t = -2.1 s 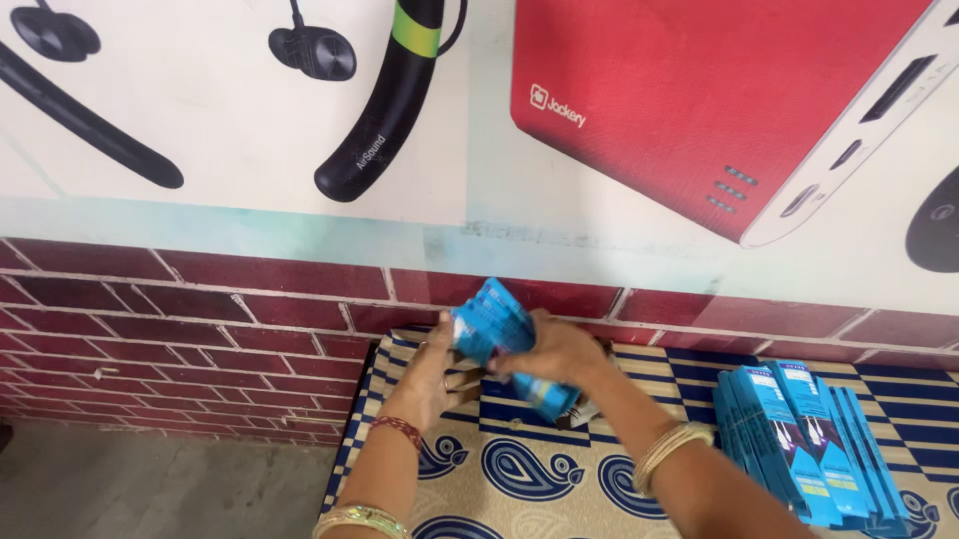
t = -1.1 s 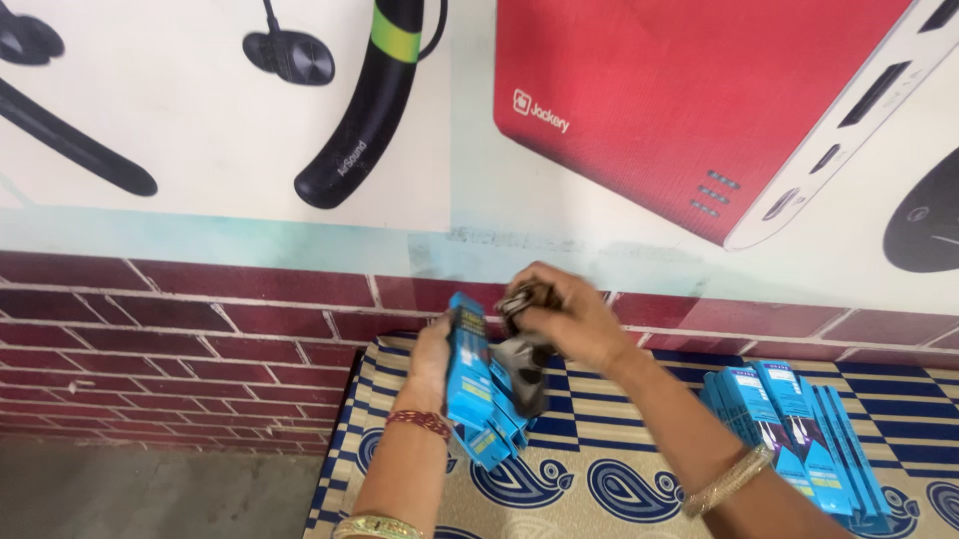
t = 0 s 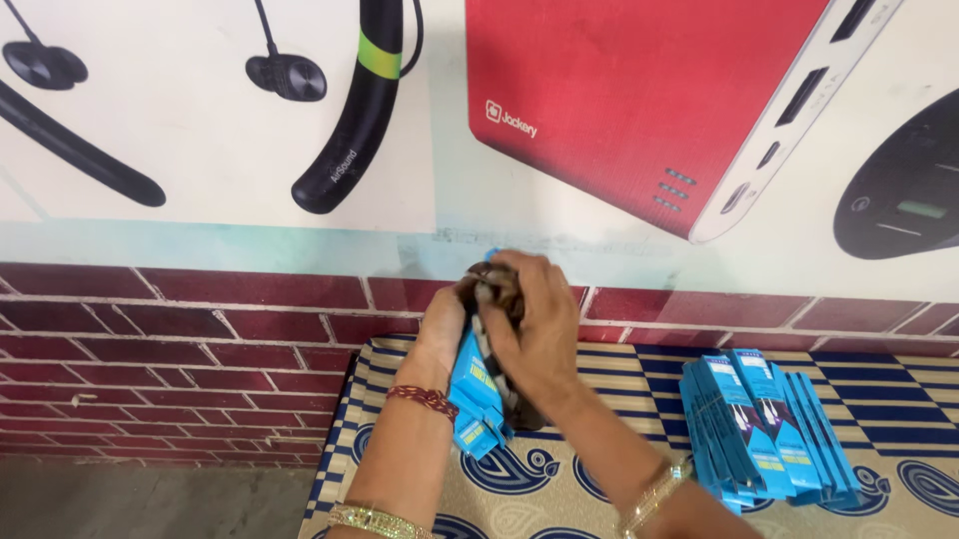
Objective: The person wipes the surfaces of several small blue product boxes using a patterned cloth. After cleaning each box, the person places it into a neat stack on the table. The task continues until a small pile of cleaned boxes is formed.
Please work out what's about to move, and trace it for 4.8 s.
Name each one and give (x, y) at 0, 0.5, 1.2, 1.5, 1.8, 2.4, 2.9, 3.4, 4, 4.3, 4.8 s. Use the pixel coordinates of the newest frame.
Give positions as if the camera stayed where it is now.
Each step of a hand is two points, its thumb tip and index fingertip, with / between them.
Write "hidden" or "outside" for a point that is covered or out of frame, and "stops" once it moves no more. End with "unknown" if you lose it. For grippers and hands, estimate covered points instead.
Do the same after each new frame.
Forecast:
brown patterned cloth: (494, 299) (491, 302) (480, 350) (498, 338) (474, 328) (493, 261) (482, 254) (486, 246) (478, 266) (477, 271) (492, 270)
blue cable box: (477, 359) (502, 385) (452, 311) (425, 302) (457, 299) (480, 357) (479, 346) (479, 335) (481, 348) (477, 346) (488, 351)
left hand: (478, 279)/(502, 281) (485, 287)/(513, 297) (437, 289)/(469, 291) (399, 258)/(438, 263) (431, 261)/(464, 241) (468, 261)/(501, 267) (461, 260)/(487, 259) (461, 257)/(480, 261) (460, 262)/(473, 247) (453, 262)/(470, 259) (466, 270)/(484, 271)
right hand: (492, 300)/(501, 263) (511, 260)/(512, 242) (461, 362)/(448, 334) (487, 356)/(473, 319) (472, 336)/(458, 305) (491, 257)/(486, 229) (481, 253)/(478, 227) (480, 249)/(475, 221) (475, 264)/(472, 236) (477, 271)/(472, 240) (488, 266)/(487, 241)

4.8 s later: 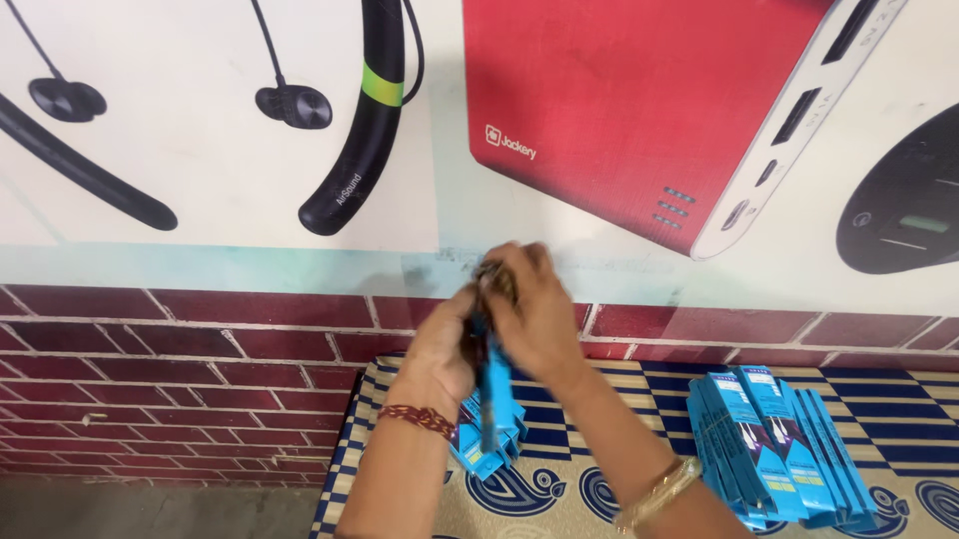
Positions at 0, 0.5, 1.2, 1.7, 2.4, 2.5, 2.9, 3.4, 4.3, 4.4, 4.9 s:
brown patterned cloth: (493, 287) (519, 273) (509, 305) (518, 266) (474, 330) (475, 333) (463, 344) (503, 378) (512, 316) (489, 353) (547, 280)
blue cable box: (491, 367) (509, 365) (494, 330) (495, 369) (465, 321) (464, 327) (445, 288) (461, 310) (465, 338) (459, 269) (518, 367)
left hand: (470, 286)/(488, 287) (486, 288)/(504, 289) (477, 252)/(512, 260) (494, 275)/(522, 280) (454, 261)/(474, 278) (452, 264)/(473, 283) (433, 278)/(462, 281) (449, 283)/(466, 272) (449, 288)/(476, 284) (460, 285)/(488, 276) (502, 289)/(535, 289)
right hand: (490, 282)/(490, 258) (511, 273)/(514, 252) (518, 304)/(510, 271) (510, 263)/(515, 244) (473, 342)/(467, 312) (470, 340)/(462, 312) (442, 364)/(453, 344) (469, 355)/(474, 346) (491, 269)/(510, 231) (452, 294)/(468, 258) (540, 183)/(563, 194)

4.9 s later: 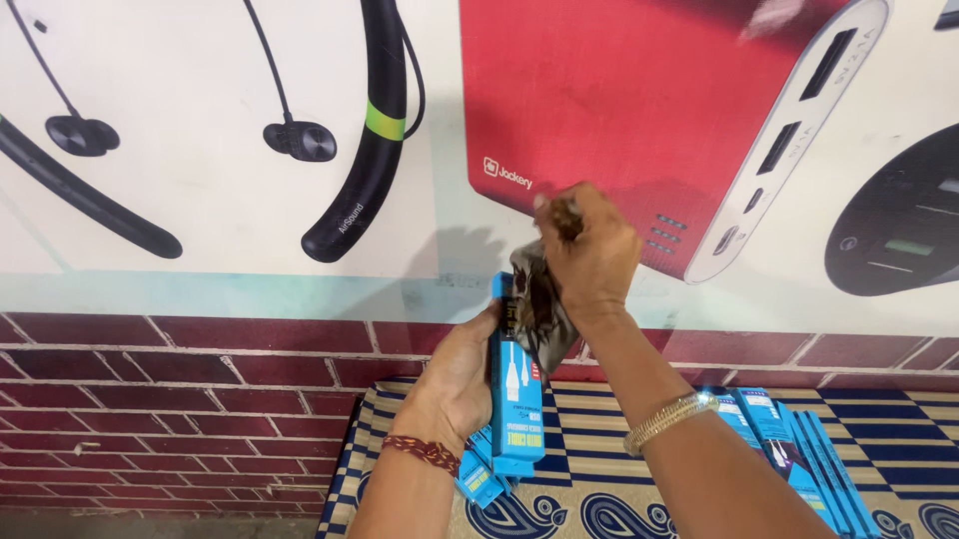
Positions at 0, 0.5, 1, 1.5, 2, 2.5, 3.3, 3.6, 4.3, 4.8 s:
brown patterned cloth: (542, 292) (512, 262) (485, 298) (451, 324) (448, 348) (518, 321) (592, 314) (615, 321) (609, 319) (510, 331)
blue cable box: (515, 377) (498, 337) (503, 360) (465, 286) (445, 296) (454, 347) (549, 330) (573, 322) (634, 419) (634, 419)
blue cable box: hidden hidden hidden hidden hidden hidden hidden hidden (516, 333) (496, 327)
left hand: (499, 301)/(531, 301) (494, 302)/(494, 277) (465, 284)/(492, 271) (428, 259)/(457, 261) (426, 282)/(453, 279) (439, 280)/(459, 285) (496, 324)/(492, 316) (487, 390)/(488, 371) (481, 345)/(494, 326) (484, 312)/(514, 315)
right hand: (535, 198)/(557, 208) (492, 270)/(511, 239) (490, 315)/(486, 263) (469, 346)/(449, 296) (456, 371)/(435, 319) (492, 327)/(494, 280) (571, 319)/(566, 284) (599, 318)/(602, 288) (594, 307)/(604, 276) (509, 340)/(507, 295)

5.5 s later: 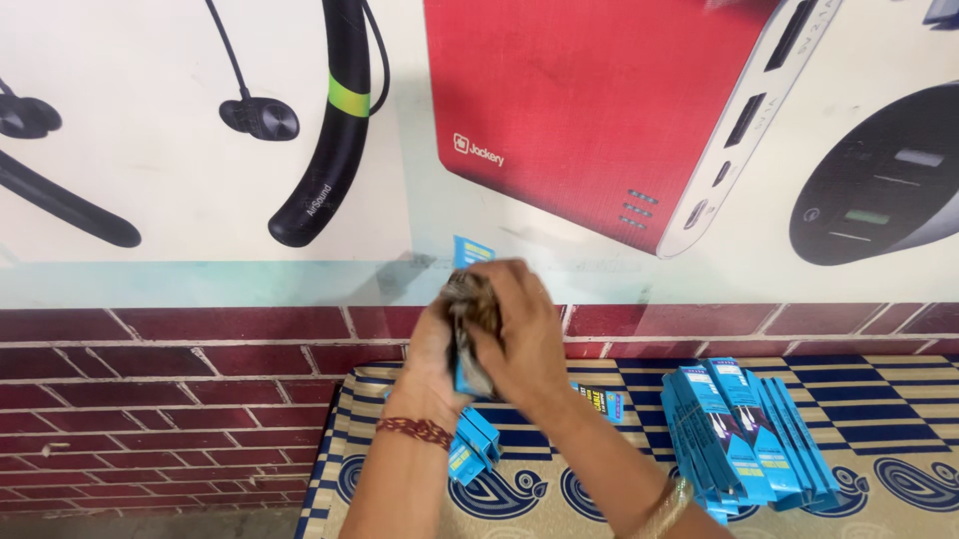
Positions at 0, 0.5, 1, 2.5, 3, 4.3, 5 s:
brown patterned cloth: (470, 322) (440, 345) (486, 306) (455, 324) (457, 324) (475, 301) (520, 304)
blue cable box: (472, 284) (440, 290) (442, 305) (441, 268) (449, 257) (439, 338) (463, 354)
left hand: (464, 280)/(493, 277) (440, 285)/(466, 282) (421, 271)/(452, 275) (425, 244)/(462, 257) (430, 258)/(464, 264) (419, 269)/(462, 290) (477, 313)/(493, 299)
right hand: (477, 319)/(474, 270) (444, 356)/(427, 307) (479, 288)/(491, 253) (454, 307)/(461, 262) (460, 307)/(462, 260) (467, 285)/(472, 240) (531, 298)/(527, 251)

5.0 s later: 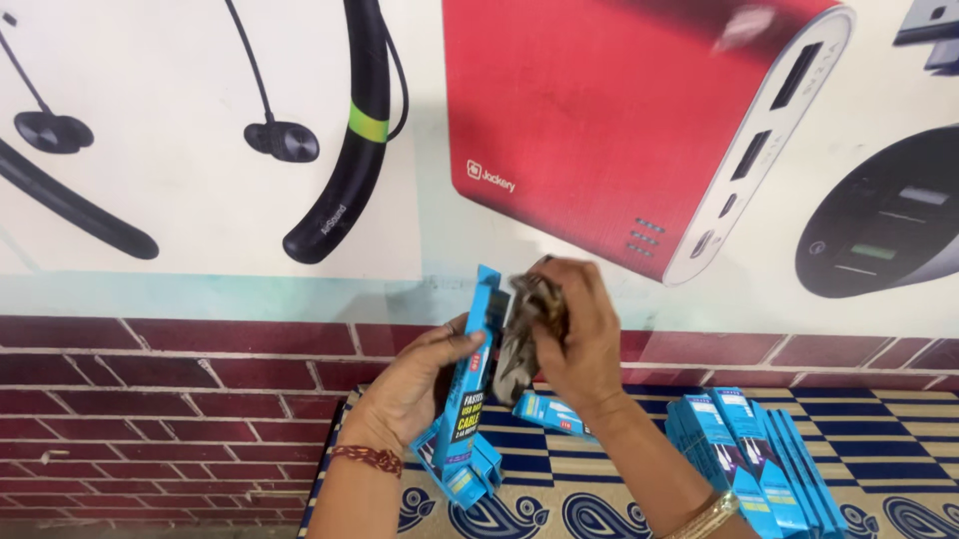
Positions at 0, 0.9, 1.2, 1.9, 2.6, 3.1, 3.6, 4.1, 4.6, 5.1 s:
brown patterned cloth: (527, 326) (563, 349) (599, 350) (595, 390) (618, 458) (565, 421) (557, 340) (485, 334) (462, 347) (465, 333)
blue cable box: (469, 374) (495, 355) (543, 347) (536, 334) (544, 390) (613, 428) stops
blue cable box: hidden hidden hidden hidden hidden (431, 402) (482, 336) (488, 316) (468, 301) (475, 311)
left hand: (484, 334)/(500, 320) (496, 368)/(520, 323) (517, 369)/(523, 341) (508, 346)/(482, 338) (465, 365)/(467, 361) (451, 426)/(477, 413) (467, 352)/(461, 343) (466, 299)/(505, 307) (444, 284)/(482, 283) (453, 298)/(488, 295)
right hand: (539, 321)/(536, 275) (559, 336)/(522, 290) (581, 319)/(580, 297) (567, 381)/(563, 342) (577, 425)/(566, 381) (534, 404)/(534, 371) (545, 317)/(556, 292) (498, 344)/(483, 290) (482, 356)/(458, 304) (480, 340)/(464, 294)

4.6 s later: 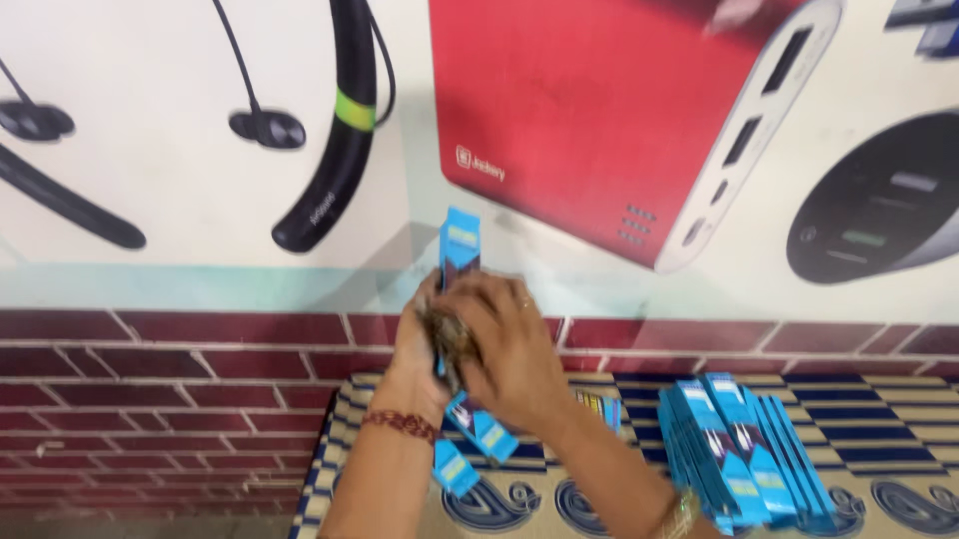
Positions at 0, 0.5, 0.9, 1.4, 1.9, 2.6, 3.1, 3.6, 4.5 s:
brown patterned cloth: (448, 337) (451, 323) (452, 365) (456, 354) (479, 271) (451, 309) (429, 293) (443, 285) (438, 331)
blue cable box: (457, 292) (464, 302) (458, 298) (426, 310) (477, 362) (463, 303) (442, 286) (455, 279) (434, 283)
left hand: (432, 275)/(470, 274) (441, 290)/(476, 285) (434, 284)/(489, 286) (405, 289)/(436, 287) (463, 295)/(487, 303) (436, 297)/(466, 284) (416, 260)/(449, 253) (426, 264)/(460, 249) (398, 251)/(437, 247)
right hand: (469, 345)/(443, 294) (467, 330)/(449, 284) (467, 370)/(436, 329) (454, 361)/(439, 310) (475, 277)/(467, 229) (468, 316)/(439, 261) (454, 301)/(430, 256) (463, 293)/(446, 240) (449, 342)/(417, 304)

